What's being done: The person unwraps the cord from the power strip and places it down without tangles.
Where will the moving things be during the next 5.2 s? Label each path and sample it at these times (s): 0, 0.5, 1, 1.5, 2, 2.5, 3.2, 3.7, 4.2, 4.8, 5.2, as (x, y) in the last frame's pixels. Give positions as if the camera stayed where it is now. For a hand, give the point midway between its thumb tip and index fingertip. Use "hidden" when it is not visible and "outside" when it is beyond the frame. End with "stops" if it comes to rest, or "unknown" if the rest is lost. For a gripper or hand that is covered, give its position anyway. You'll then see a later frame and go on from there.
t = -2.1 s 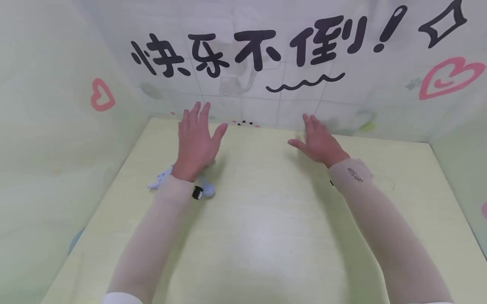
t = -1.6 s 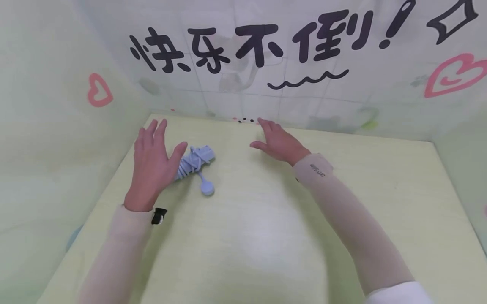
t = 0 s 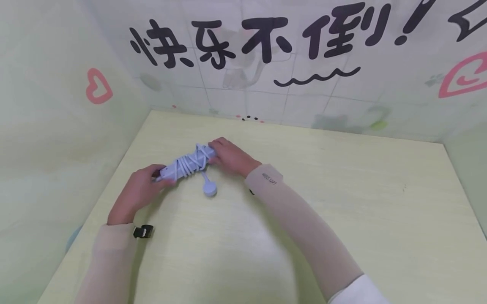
white power strip with cord: (187, 164) (219, 146) (250, 138) (275, 138) (295, 139) (296, 139) (291, 131) (293, 150) (269, 128) (270, 137) (276, 140)
left hand: (166, 174) (194, 153) (222, 140) (242, 139) (261, 138) (260, 137) (251, 132) (254, 145) (234, 130) (234, 136) (240, 138)
right hand: (203, 152) (234, 138) (267, 136) (296, 141) (317, 141) (324, 147) (323, 154) (343, 136) (351, 165) (351, 172) (342, 173)

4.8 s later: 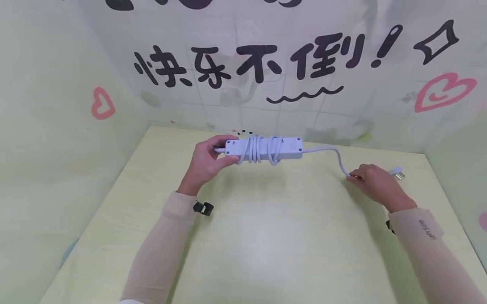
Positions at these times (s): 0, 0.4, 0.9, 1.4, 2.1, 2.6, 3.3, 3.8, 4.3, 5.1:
white power strip with cord: (263, 149) (270, 151) (273, 158) (270, 165) (268, 156) (268, 161) (263, 147) (265, 160) (272, 160) (272, 171)
left hand: (230, 148) (235, 150) (238, 154) (238, 161) (235, 155) (237, 158) (228, 149) (231, 157) (237, 157) (238, 164)
right hand: (340, 180) (332, 182) (293, 143) (295, 152) (304, 178) (333, 149) (325, 187) (347, 174) (333, 168) (288, 158)

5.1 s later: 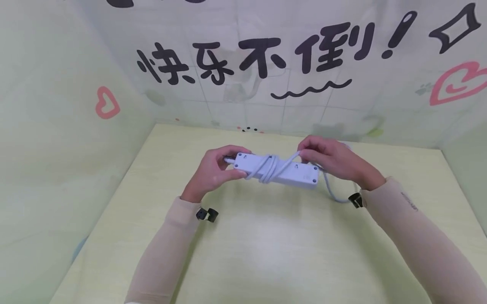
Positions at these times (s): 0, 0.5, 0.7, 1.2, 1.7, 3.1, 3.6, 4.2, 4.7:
white power strip with cord: (276, 170) (269, 145) (271, 148) (279, 175) (269, 146) (256, 136) (259, 160) (265, 147) (267, 153)
left hand: (241, 163) (234, 148) (235, 150) (245, 168) (235, 150) (225, 142) (223, 156) (226, 148) (230, 154)
right hand: (292, 156) (292, 179) (295, 177) (316, 147) (306, 189) (313, 184) (336, 156) (309, 170) (285, 171)

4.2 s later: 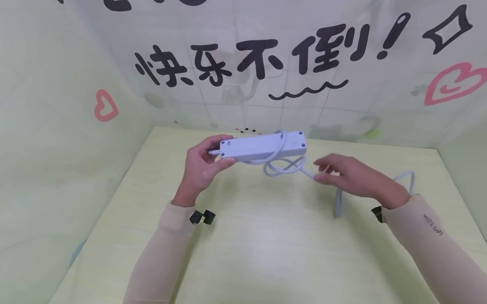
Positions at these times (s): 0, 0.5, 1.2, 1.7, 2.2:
white power strip with cord: (263, 147) (265, 153) (244, 134) (237, 144) hidden
left hand: (225, 149) (229, 154) (215, 143) (206, 150) unknown
right hand: (307, 170) (284, 171) (306, 182) (311, 184) unknown

